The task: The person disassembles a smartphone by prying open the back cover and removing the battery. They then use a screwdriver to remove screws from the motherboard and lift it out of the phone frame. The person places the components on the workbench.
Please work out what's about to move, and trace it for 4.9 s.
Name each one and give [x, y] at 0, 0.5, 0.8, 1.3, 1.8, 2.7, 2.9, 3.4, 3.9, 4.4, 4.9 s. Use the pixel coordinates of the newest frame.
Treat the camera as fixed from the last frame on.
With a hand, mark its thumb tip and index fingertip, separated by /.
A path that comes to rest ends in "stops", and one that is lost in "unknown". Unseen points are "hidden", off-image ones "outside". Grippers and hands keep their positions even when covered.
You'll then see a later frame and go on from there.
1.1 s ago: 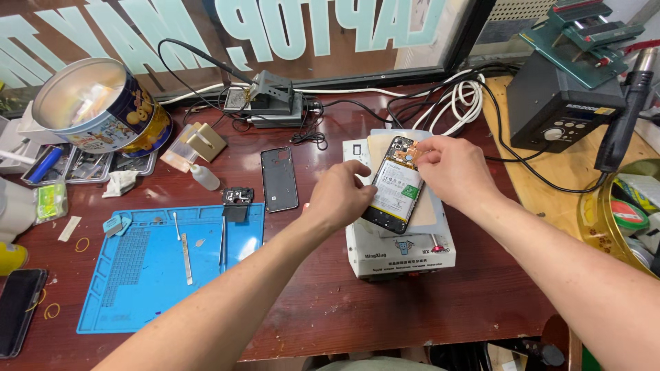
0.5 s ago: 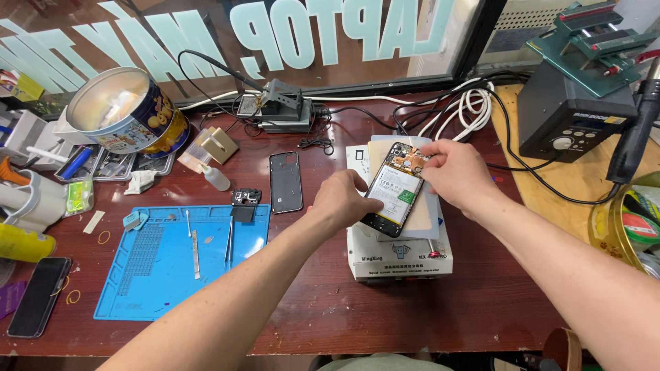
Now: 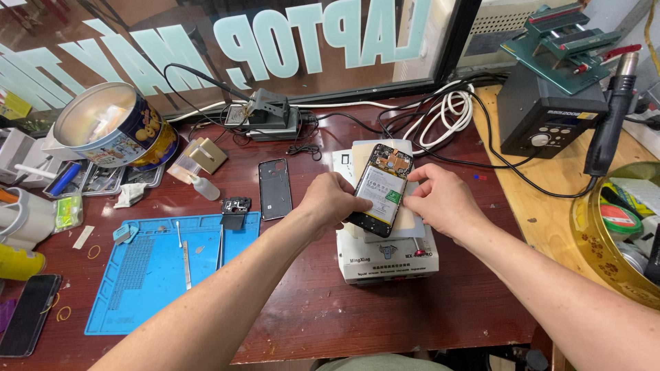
opened black smartphone with exposed battery: [381, 191] [380, 189] [381, 166] [374, 141] [353, 180] [375, 158] [375, 155] [368, 151] [359, 143] [359, 155] [358, 169]
left hand: [370, 207]/[352, 200] [365, 202]/[359, 200] [360, 188]/[357, 187] [346, 141]/[359, 150] [354, 148]/[372, 176] [397, 167]/[366, 133] [398, 163]/[366, 131] [394, 160]/[357, 129] [379, 140]/[353, 124] [377, 154]/[354, 136] [373, 139]/[384, 154]
right hand: [405, 202]/[410, 182] [408, 201]/[410, 183] [414, 178]/[410, 177] [404, 151]/[392, 141] [381, 149]/[368, 135] [394, 150]/[388, 136] [397, 142]/[385, 130] [390, 127]/[377, 128] [381, 135]/[373, 133] [375, 131]/[372, 147] [363, 137]/[363, 164]

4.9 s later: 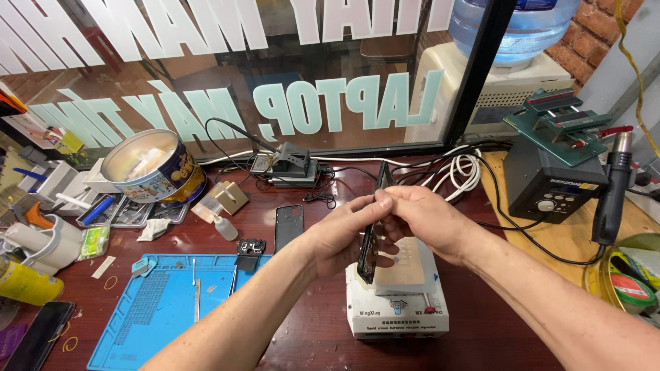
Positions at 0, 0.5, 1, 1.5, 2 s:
left hand: [388, 198]/[397, 210] [377, 205]/[390, 225] [373, 202]/[391, 224] [373, 199]/[393, 218] [380, 197]/[396, 217]
right hand: [379, 195]/[378, 218] [375, 192]/[382, 221] [375, 193]/[384, 221] [377, 193]/[391, 218] [378, 187]/[393, 213]

